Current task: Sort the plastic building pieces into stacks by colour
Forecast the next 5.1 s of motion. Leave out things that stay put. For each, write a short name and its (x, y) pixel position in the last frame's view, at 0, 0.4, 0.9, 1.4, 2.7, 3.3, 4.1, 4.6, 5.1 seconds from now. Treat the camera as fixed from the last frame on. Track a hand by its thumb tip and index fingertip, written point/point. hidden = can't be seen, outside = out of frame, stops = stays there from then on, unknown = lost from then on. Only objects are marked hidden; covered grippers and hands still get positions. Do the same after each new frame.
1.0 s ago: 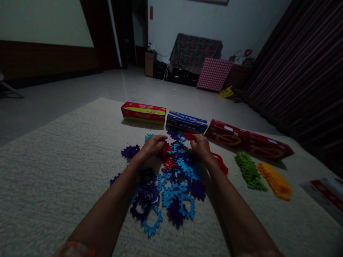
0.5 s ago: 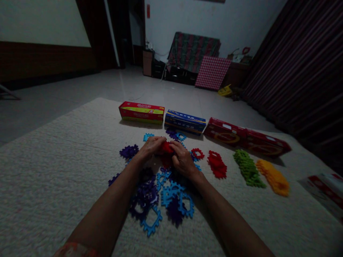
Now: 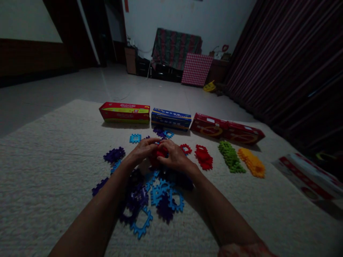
red toothed building piece: (161, 151) (191, 140) (202, 152) (202, 152) (202, 152) (202, 152) hidden hidden hidden
small bunch of red building pieces: (156, 160) (156, 160) (156, 160) (156, 160) (156, 155) (157, 144) (190, 147) (200, 150) (199, 154)
left hand: (160, 147)/(163, 142) (150, 146)/(154, 143) (148, 151)/(152, 152) (153, 154)/(158, 151) (152, 157)/(155, 153) (151, 146)/(157, 143) (163, 152)/(167, 148) (161, 154)/(168, 152) (156, 154)/(166, 150)
right hand: (159, 156)/(158, 152) (191, 144)/(190, 140) (196, 141)/(195, 136) (163, 153)/(158, 151) (158, 157)/(157, 152) (162, 148)/(157, 143) (193, 149)/(194, 147) (204, 147)/(200, 142) (170, 159)/(164, 160)

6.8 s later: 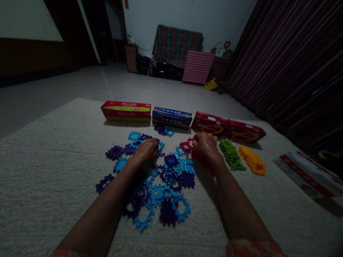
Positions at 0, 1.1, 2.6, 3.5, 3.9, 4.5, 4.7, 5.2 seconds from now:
red open building piece: (189, 145) (201, 151) hidden hidden hidden hidden hidden hidden
pile of blue and purple building pieces: (152, 179) (152, 177) (134, 175) (138, 172) stops
left hand: (155, 150)/(158, 151) (156, 175)/(163, 167) (181, 171)/(184, 158) (190, 147)/(191, 144) (191, 146)/(191, 145) (187, 144)/(187, 142) stops
right hand: (195, 141)/(193, 141) (177, 157)/(176, 154) (199, 158)/(192, 152) (199, 147)/(196, 146) (203, 159)/(198, 159) (206, 166)/(201, 164) (205, 154)/(203, 160) (206, 156)/(207, 161)

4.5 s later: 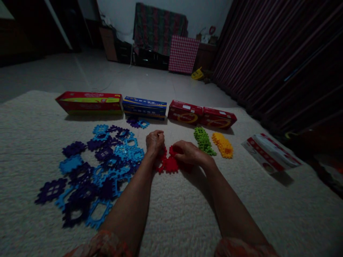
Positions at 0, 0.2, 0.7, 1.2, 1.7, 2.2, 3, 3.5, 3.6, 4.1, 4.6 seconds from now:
red square frame piece: hidden hidden (175, 146) (178, 142) (177, 142) (180, 134) (180, 134) hidden hidden hidden hidden
red square frame piece: hidden hidden hidden (174, 151) (174, 151) (174, 151) (176, 149) (180, 133) stops
left hand: (161, 134)/(163, 132) (161, 134)/(163, 132) (161, 135)/(164, 132) (161, 135)/(164, 133) (162, 135)/(164, 133) (162, 135)/(164, 133) (162, 135)/(164, 133) (162, 135)/(164, 133) (162, 135)/(164, 133) (157, 133)/(158, 127) (152, 130)/(151, 126)
right hand: (177, 155)/(173, 153) (177, 143)/(176, 149) (177, 145)/(178, 150) (179, 145)/(175, 139) (181, 145)/(176, 143) (184, 136)/(179, 128) (178, 147)/(176, 150) (183, 129)/(182, 129) (183, 130)/(182, 130) (180, 138)/(174, 132) (167, 144)/(163, 140)

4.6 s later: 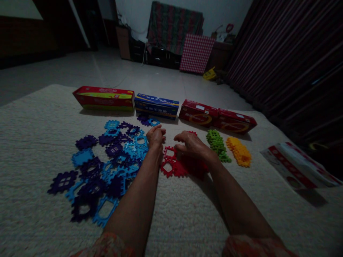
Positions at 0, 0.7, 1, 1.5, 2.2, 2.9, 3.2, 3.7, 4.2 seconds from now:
red square frame piece: (170, 153) (177, 144) (190, 133) (192, 135) stops
red piece with round hole: (168, 168) (168, 168) (168, 168) (168, 168) (168, 168) (168, 168) (168, 168) (173, 167) (179, 167)
left hand: (163, 130)/(162, 125) (166, 132)/(165, 126) (173, 136)/(175, 131) (172, 135)/(174, 130) (169, 137)/(174, 133) (155, 164)/(161, 161) (148, 163)/(155, 161) (174, 162)/(179, 158) (172, 154)/(174, 147)
right hand: (178, 146)/(174, 141) (179, 139)/(176, 140) (193, 131)/(189, 130) (196, 131)/(192, 127) (204, 144)/(197, 141) (198, 162)/(196, 154) (195, 163)/(191, 155) (195, 160)/(195, 152) (195, 159)/(195, 151)

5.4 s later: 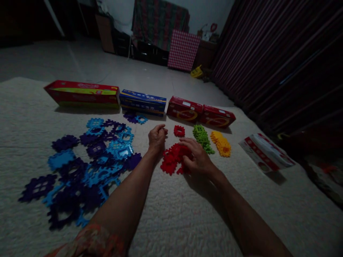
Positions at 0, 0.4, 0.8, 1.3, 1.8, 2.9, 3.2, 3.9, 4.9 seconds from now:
red four-pane window piece: (184, 151) (185, 151) (185, 141) (180, 129) (179, 130) (179, 130) (179, 130) hidden hidden
red square lattice piece: hidden hidden hidden hidden (176, 148) (173, 145) (174, 145) (179, 129) (179, 131)
red piece with round hole: (169, 161) (169, 161) (169, 161) (169, 161) (169, 161) (169, 161) (169, 161) (169, 161) (161, 157)
left hand: (164, 130)/(166, 126) (165, 131)/(167, 126) (163, 131)/(165, 126) (163, 130)/(165, 126) (161, 130)/(163, 124) (160, 129)/(160, 124) (160, 129)/(161, 124) (161, 129)/(162, 124) (155, 125)/(153, 122)
right hand: (186, 158)/(177, 147) (188, 159)/(179, 151) (188, 145)/(183, 137) (183, 132)/(180, 126) (179, 144)/(172, 140) (179, 147)/(175, 144) (177, 150)/(174, 148) (181, 132)/(176, 126) (171, 158)/(163, 158)

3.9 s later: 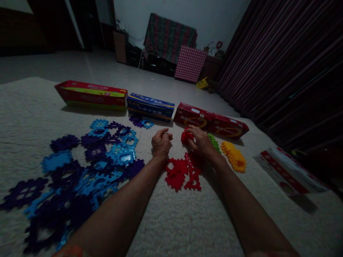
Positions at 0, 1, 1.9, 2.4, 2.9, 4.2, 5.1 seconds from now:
red piece with round hole: (171, 166) (169, 167) (175, 155) (187, 135) stops
small red toothed piece: hidden hidden hidden hidden (198, 161) (185, 157) (188, 157)
left hand: (168, 135)/(168, 129) (161, 130)/(159, 127) (163, 131)/(161, 127) (164, 131)/(162, 128) (165, 131)/(162, 127) stops
right hand: (189, 140)/(184, 132) (178, 168)/(169, 168) (180, 160)/(174, 155) (189, 139)/(186, 130) (195, 138)/(191, 129) (182, 159)/(181, 152) (189, 165)/(185, 161)

